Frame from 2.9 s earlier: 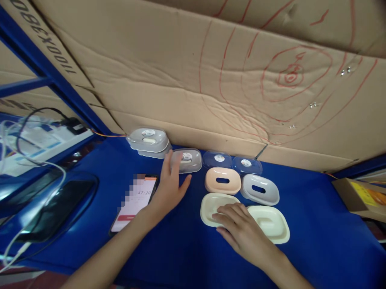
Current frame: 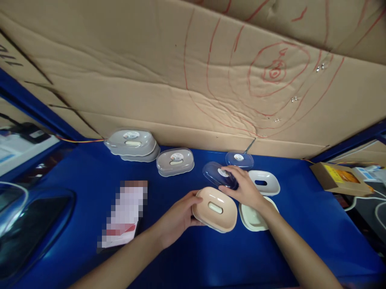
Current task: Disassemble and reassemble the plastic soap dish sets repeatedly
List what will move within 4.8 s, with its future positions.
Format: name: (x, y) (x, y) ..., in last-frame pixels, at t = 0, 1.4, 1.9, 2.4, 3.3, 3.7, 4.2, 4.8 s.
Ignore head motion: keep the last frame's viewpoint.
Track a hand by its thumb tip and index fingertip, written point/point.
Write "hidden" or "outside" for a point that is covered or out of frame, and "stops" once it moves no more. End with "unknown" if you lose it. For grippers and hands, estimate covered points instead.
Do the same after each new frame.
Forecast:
peach slotted soap dish insert: (215, 209) (208, 199) (208, 195) (214, 192) (209, 157) stops
light gray slotted soap dish insert: (263, 183) (263, 183) (263, 183) (263, 183) (263, 183) (263, 183) (263, 183) (228, 189)
clear soap dish lid with sticker: (220, 174) (209, 194) (210, 191) (215, 189) (210, 153) stops
cream soap dish base: (215, 210) (208, 199) (209, 195) (213, 192) (209, 157) stops
cream soap dish base: (258, 214) (258, 214) (258, 214) (258, 214) (238, 202) (216, 191) (208, 199) (210, 201)
left hand: (203, 199)/(207, 195) (195, 183)/(206, 185) (194, 183)/(198, 180) (194, 191)/(197, 179) (208, 205)/(212, 200) (203, 200)/(205, 188) (199, 189)/(207, 189) (202, 192)/(208, 191)
right hand: (221, 186)/(221, 169) (216, 223)/(212, 189) (221, 209)/(214, 190) (211, 225)/(204, 217) (236, 211)/(232, 206) (221, 216)/(215, 197) (222, 218)/(216, 203) (226, 202)/(226, 183)

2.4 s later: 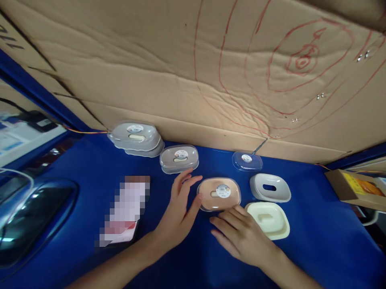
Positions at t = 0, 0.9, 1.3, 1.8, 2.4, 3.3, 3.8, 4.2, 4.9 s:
peach slotted soap dish insert: (219, 195) (215, 156) stops
light gray slotted soap dish insert: (270, 188) (270, 188) (270, 188) (270, 188) (237, 195) (212, 202) stops
clear soap dish lid with sticker: (220, 192) (216, 152) stops
clear soap dish lid with sticker: (248, 161) (248, 161) (248, 161) (248, 161) (248, 161) (244, 169) (232, 192) (217, 203) (218, 204)
cream soap dish base: (218, 195) (215, 156) stops
cream soap dish base: (267, 220) (247, 210) (222, 195) (214, 204) (216, 208) (212, 201) stops
left hand: (198, 194)/(202, 180) (212, 209)/(216, 204) (207, 203)/(210, 190) (203, 191)/(212, 191) (206, 195)/(213, 194) (204, 194)/(206, 190) (201, 187)/(208, 189) (202, 187)/(209, 190) (205, 190)/(210, 188)
right hand: (215, 231)/(208, 222) (242, 218)/(238, 211) (225, 221)/(220, 200) (226, 224)/(220, 207) (232, 207)/(233, 187) (242, 182)/(246, 169) (229, 209)/(231, 185) (217, 224)/(218, 199) (218, 225)/(220, 202)

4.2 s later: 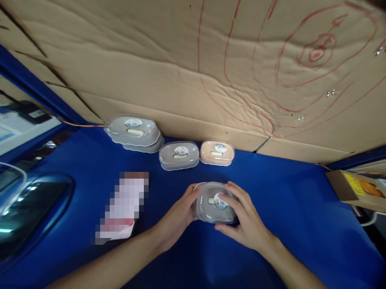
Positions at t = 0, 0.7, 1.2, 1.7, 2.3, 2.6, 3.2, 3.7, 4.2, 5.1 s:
clear soap dish lid with sticker: (218, 201) (220, 203) (219, 207) (221, 210) (221, 207) (220, 207) (213, 200) (213, 196) stops
left hand: (203, 185)/(210, 188) (206, 188)/(211, 187) (220, 224)/(217, 189) (218, 217)/(216, 190) (217, 214)/(216, 187) (216, 213)/(215, 188) (202, 187)/(211, 190) (195, 180)/(215, 189) (193, 182)/(220, 190) (189, 179)/(215, 186)
right hand: (217, 223)/(219, 197) (219, 224)/(221, 200) (224, 216)/(221, 209) (221, 220)/(220, 209) (220, 222)/(221, 202) (220, 225)/(221, 201) (218, 235)/(220, 201) (228, 219)/(224, 196) (234, 219)/(230, 197) (229, 226)/(232, 205)

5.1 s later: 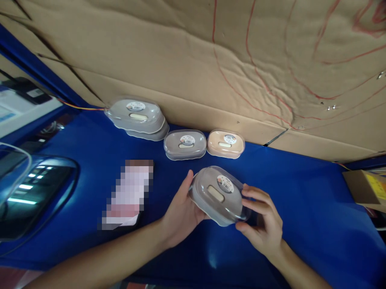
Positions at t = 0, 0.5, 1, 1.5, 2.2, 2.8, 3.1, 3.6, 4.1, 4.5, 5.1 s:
taupe gray slotted soap dish insert: (185, 145) (185, 145) (185, 145) (187, 147) (194, 171) (217, 205) (221, 207) (224, 210) (222, 212) (222, 212) (218, 210)
light gray slotted soap dish insert: (216, 196) (214, 195) (228, 185) (244, 176) (261, 161) stops
clear soap dish lid with sticker: (186, 141) (186, 141) (186, 141) (188, 143) (195, 166) (219, 203) (222, 203) (225, 201) (228, 199) (215, 174) (202, 168)
clear soap dish lid with sticker: (223, 191) (220, 192) (229, 179) (246, 172) (263, 157) stops
cream soap dish base: (185, 147) (185, 147) (185, 147) hidden hidden hidden hidden (221, 209) (221, 210) stops
cream soap dish base: (216, 194) (215, 194) (227, 185) (244, 177) (260, 161) stops
left hand: (196, 171)/(224, 181) (201, 174)/(221, 179) (210, 175)/(214, 174) (197, 172)/(195, 150) (201, 180)/(200, 158) (213, 222)/(227, 186) (213, 224)/(228, 186) (217, 230)/(227, 184) (221, 228)/(223, 184) (212, 191)/(207, 164) (203, 180)/(197, 158)
right hand: (239, 225)/(243, 203) (226, 224)/(231, 208) (244, 200)/(242, 185) (254, 196)/(248, 177) (258, 178)/(271, 159) (241, 202)/(236, 183) (222, 226)/(222, 190) (226, 230)/(227, 191) (228, 228)/(233, 190) (228, 216)/(236, 183) (221, 236)/(218, 206)

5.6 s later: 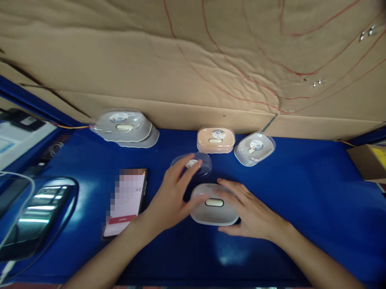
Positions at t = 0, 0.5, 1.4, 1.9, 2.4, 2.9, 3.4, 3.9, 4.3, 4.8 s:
taupe gray slotted soap dish insert: (215, 205) (216, 202) (208, 187) (212, 196) (205, 192) (202, 192) (195, 184) (181, 182) (176, 180) (168, 179)
peach slotted soap dish insert: (216, 140) (216, 140) (216, 140) (216, 140) (216, 140) (216, 140) (216, 140) (214, 147) (199, 178) (205, 193)
clear soap dish lid with sticker: (192, 166) (170, 154) stops
clear soap dish lid with sticker: (217, 136) (217, 136) (217, 136) (217, 136) (217, 136) (217, 136) (217, 136) (216, 144) (206, 167) (219, 147)
cream soap dish base: (215, 204) (217, 206) (224, 217) (216, 228) (205, 234) (200, 243) (162, 230) stops
cream soap dish base: (215, 140) (215, 140) (215, 140) (215, 140) (215, 140) (215, 140) (215, 140) (216, 148) (201, 178) (203, 198)
left hand: (206, 196)/(203, 164) (220, 230)/(214, 177) (211, 203)/(209, 185) (215, 217)/(215, 196) (203, 210)/(207, 192) (206, 209)/(207, 192) (207, 207)/(214, 186) (197, 198)/(206, 180) (198, 188)/(180, 151) (217, 213)/(203, 165)
right hand: (222, 227)/(212, 193) (224, 238)/(227, 181) (247, 239)/(235, 192) (237, 235)/(219, 214) (225, 251)/(225, 252) (225, 265)/(222, 262) (230, 180)/(221, 169) (220, 162)/(216, 138) (215, 195)/(202, 154) (223, 162)/(219, 145)

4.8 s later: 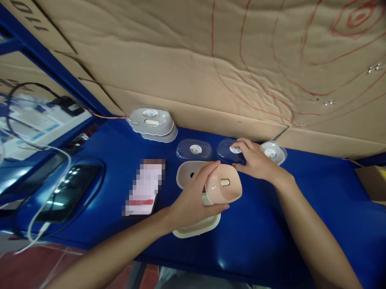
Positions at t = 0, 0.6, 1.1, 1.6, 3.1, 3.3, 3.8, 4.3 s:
peach slotted soap dish insert: (224, 184) (224, 181) (252, 173) (234, 172) (239, 169) stops
light gray slotted soap dish insert: (271, 154) (271, 154) (271, 154) (271, 154) (275, 158) (265, 174) (242, 194) (245, 194)
clear soap dish lid with sticker: (271, 153) (271, 153) (271, 153) (271, 153) (275, 156) (264, 174) (269, 149) (262, 153)
cream soap dish base: (220, 189) (219, 188) (237, 220) (245, 219) stops
cream soap dish base: (265, 156) (265, 156) (265, 156) (265, 156) (273, 160) (260, 178) (237, 192) (239, 193)
left hand: (228, 206)/(220, 163) (227, 205)/(211, 159) (236, 248)/(241, 209) (232, 249)/(239, 213) (226, 217)/(235, 190) (234, 230)/(220, 167) (231, 223)/(221, 172) (232, 223)/(220, 172)
right hand: (234, 164)/(231, 148) (224, 208)/(212, 167) (244, 187)/(239, 168) (233, 193)/(226, 167) (269, 172)/(268, 146) (256, 200)/(248, 154) (253, 171)/(260, 133) (252, 166)/(255, 137)

